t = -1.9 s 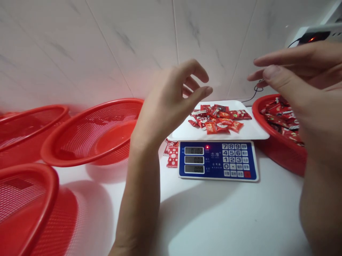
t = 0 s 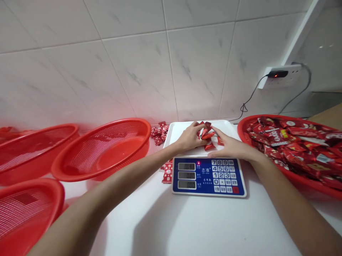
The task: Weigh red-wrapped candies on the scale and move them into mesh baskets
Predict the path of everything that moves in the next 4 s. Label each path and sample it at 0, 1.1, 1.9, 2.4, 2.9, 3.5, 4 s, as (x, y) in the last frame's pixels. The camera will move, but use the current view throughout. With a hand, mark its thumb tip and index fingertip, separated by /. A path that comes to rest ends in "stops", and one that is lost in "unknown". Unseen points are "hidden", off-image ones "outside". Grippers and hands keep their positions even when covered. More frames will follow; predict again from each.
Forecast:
bunch of red-wrapped candies: (207, 134) (142, 157) (137, 162) (131, 167) stops
handful of red-wrapped candies: hidden hidden hidden (257, 139) (278, 109) (212, 117) (207, 129)
left hand: (208, 142)/(208, 132) (146, 158)/(151, 147) (206, 145)/(206, 138) (181, 131)/(180, 134) unknown
right hand: (206, 154)/(205, 124) (206, 152)/(206, 131) (219, 138)/(208, 132) (252, 147)/(247, 134) (266, 119)/(265, 115) (206, 116)/(210, 108) (200, 127)/(203, 121)

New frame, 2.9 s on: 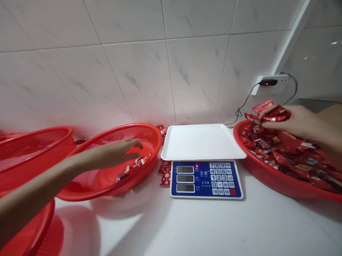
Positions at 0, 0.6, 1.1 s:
handful of red-wrapped candies: (270, 115) (210, 122) (205, 133)
right hand: (259, 125)/(258, 121) (204, 121)/(208, 113) (198, 131)/(201, 125)

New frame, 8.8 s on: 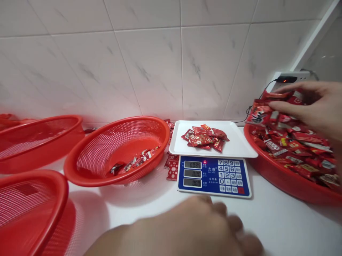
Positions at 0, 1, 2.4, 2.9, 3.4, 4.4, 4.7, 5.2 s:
handful of red candy packets: (275, 105) (239, 113) (238, 113) (235, 115) (237, 114) stops
single red-wrapped candy: hidden hidden hidden hidden (196, 133) (187, 118) (189, 119) (192, 122)
left hand: outside/(231, 253) (189, 131)/(190, 126) (186, 124)/(191, 121) (185, 125)/(191, 121) (202, 134)/(205, 129) (190, 120)/(197, 116) (192, 122)/(199, 119) (195, 125)/(202, 122)
right hand: (263, 102)/(268, 94) (230, 104)/(237, 97) (227, 104)/(237, 98) (223, 106)/(232, 99) (226, 105)/(234, 98) stops

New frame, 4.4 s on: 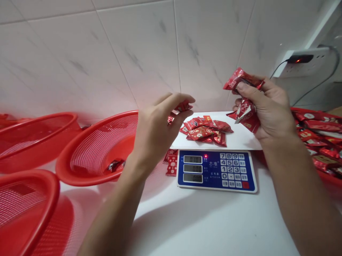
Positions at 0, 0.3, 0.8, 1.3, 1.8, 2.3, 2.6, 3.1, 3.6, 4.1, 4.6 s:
handful of red candy packets: (244, 99) (241, 99) (242, 97) (239, 99) (236, 101) (237, 101) (236, 100) (235, 101) (233, 105) (216, 127) (299, 98)
single red-wrapped candy: (183, 107) (185, 108) (189, 112) (190, 113) (187, 111) (187, 113) (188, 113) (189, 114) (187, 109) (195, 106) hidden
left hand: (186, 109)/(194, 104) (188, 111)/(197, 107) (192, 115)/(201, 111) (193, 116)/(201, 112) (188, 119)/(195, 98) (189, 119)/(196, 101) (190, 121)/(198, 103) (191, 120)/(199, 104) (194, 117)/(191, 98) (187, 115)/(197, 106) (173, 125)/(182, 111)
right hand: (232, 87)/(241, 78) (230, 88)/(240, 78) (231, 87)/(241, 78) (228, 88)/(236, 80) (226, 89)/(231, 82) (226, 89)/(228, 83) (225, 89)/(228, 82) (226, 90)/(227, 83) (221, 93)/(222, 84) (202, 123)/(190, 108) (274, 106)/(280, 95)

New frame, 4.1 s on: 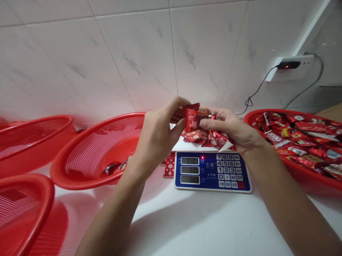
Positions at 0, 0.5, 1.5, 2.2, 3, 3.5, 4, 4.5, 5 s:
handful of red-wrapped candies: (197, 137) (197, 137) (206, 131) (211, 122) (199, 108) (216, 119) (213, 119) (210, 114) (210, 123)
handful of red candy packets: (211, 129) (286, 102) hidden hidden hidden hidden hidden hidden hidden
left hand: (184, 118)/(193, 110) (170, 127)/(178, 114) (208, 144)/(202, 123) (204, 125)/(201, 124) (194, 100)/(191, 105) (218, 112)/(215, 118) (216, 114)/(211, 119) (214, 108)/(212, 110) (215, 119)/(209, 124)
right hand: (197, 126)/(187, 112) (264, 110)/(270, 99) (211, 148)/(196, 124) (214, 127)/(215, 116) (210, 105)/(217, 112) (234, 100)/(223, 112) (246, 95)/(218, 102) (227, 110)/(214, 108) (220, 107)/(214, 110)

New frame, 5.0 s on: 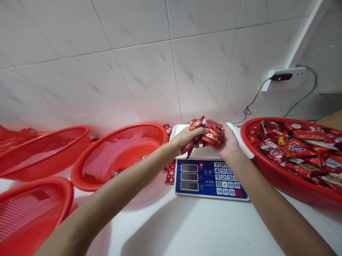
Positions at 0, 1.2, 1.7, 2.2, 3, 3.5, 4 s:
handful of red-wrapped candies: (206, 133) (211, 136) (206, 126) (193, 123) (133, 144) (134, 148) (134, 148)
left hand: (210, 130)/(205, 134) (219, 136)/(206, 137) (209, 125)/(202, 126) (196, 121)/(192, 123) (140, 147)/(141, 141) (136, 143)/(130, 143) (137, 148)/(132, 149)
right hand: (216, 118)/(210, 121) (225, 112)/(212, 113) (223, 111)/(207, 116) (198, 148)/(200, 145) (195, 147)/(195, 144) (200, 153)/(197, 143) (201, 148)/(201, 143)

